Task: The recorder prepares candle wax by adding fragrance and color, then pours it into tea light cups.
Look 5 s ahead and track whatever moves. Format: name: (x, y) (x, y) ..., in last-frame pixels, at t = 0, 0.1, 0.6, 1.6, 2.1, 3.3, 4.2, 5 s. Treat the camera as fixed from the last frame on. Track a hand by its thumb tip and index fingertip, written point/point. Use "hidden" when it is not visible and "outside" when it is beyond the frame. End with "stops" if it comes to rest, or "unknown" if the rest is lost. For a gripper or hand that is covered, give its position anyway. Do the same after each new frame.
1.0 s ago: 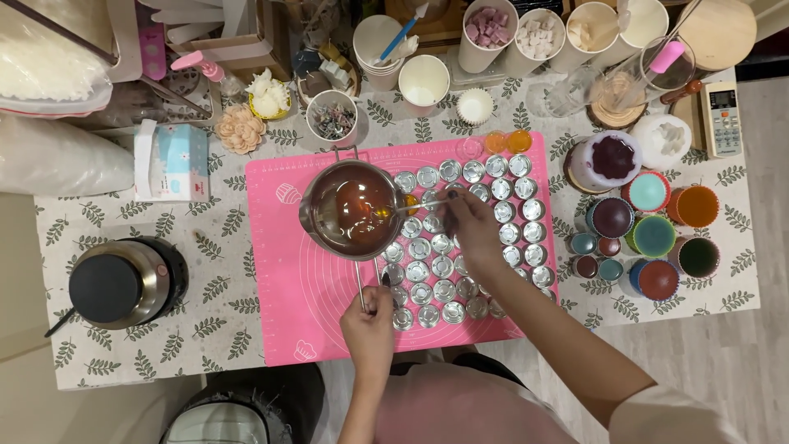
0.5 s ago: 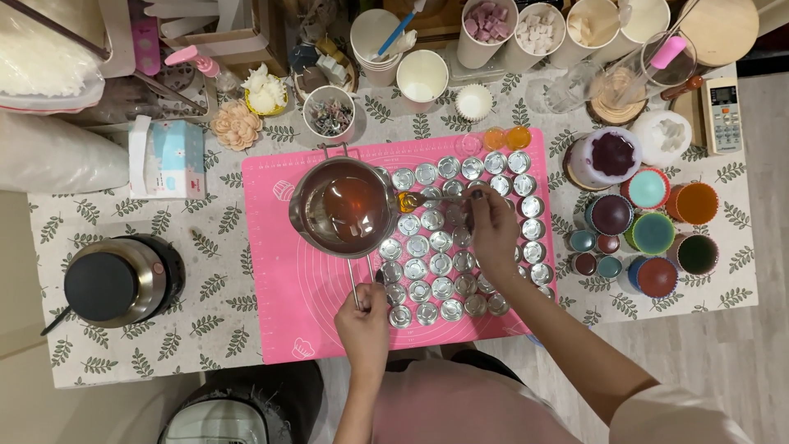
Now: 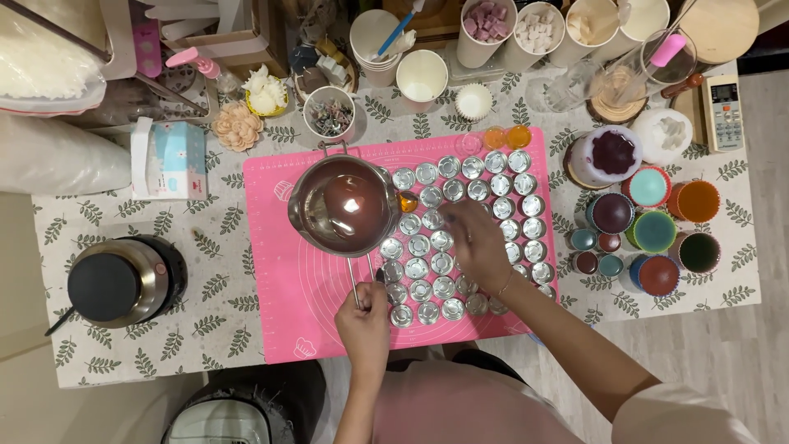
stainless steel melting pot with wire handle: (344, 206) (345, 207) (352, 206) (341, 208) (340, 206) (357, 204) (374, 197) (373, 198)
small metal spoon: (434, 213) (442, 194) (412, 200) (443, 199) (443, 200) (455, 180) (454, 189) (471, 192)
left hand: (378, 283)/(382, 303) (379, 283)/(382, 304) (384, 286)/(389, 301) (376, 285)/(381, 305) (375, 284)/(377, 308) (388, 286)/(393, 301) (398, 280)/(401, 296) (396, 280)/(400, 295)
right hand: (452, 223)/(440, 212) (465, 208)/(452, 198) (429, 196)/(415, 197) (478, 197)/(463, 195) (471, 204)/(458, 199) (503, 178)/(488, 176) (491, 188)/(478, 187) (502, 198)/(487, 195)

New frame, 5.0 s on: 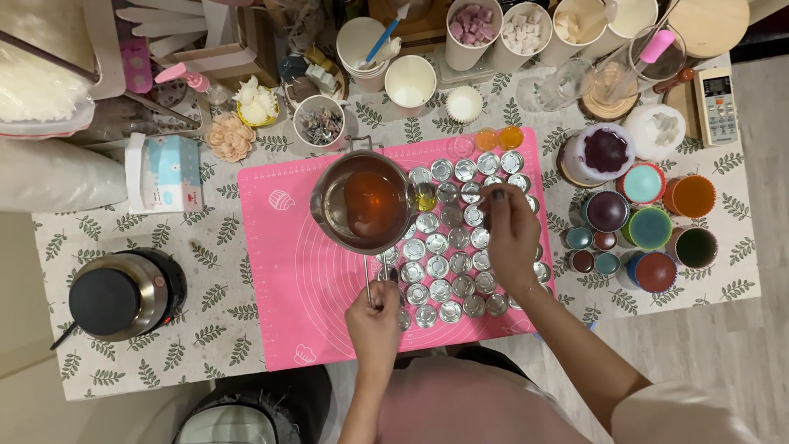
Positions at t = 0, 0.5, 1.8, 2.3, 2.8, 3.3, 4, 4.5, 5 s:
small metal spoon: (461, 194) (421, 207) (419, 202) (439, 198) (454, 201) (418, 201) (454, 196) (456, 205) (418, 200)
right hand: (492, 198)/(478, 195) (454, 198)/(439, 200) (445, 198)/(434, 195) (476, 194)/(463, 192) (483, 204)/(472, 199) (446, 201)/(432, 197) (490, 193)/(475, 192) (480, 212)/(469, 203) (444, 198)/(430, 194)

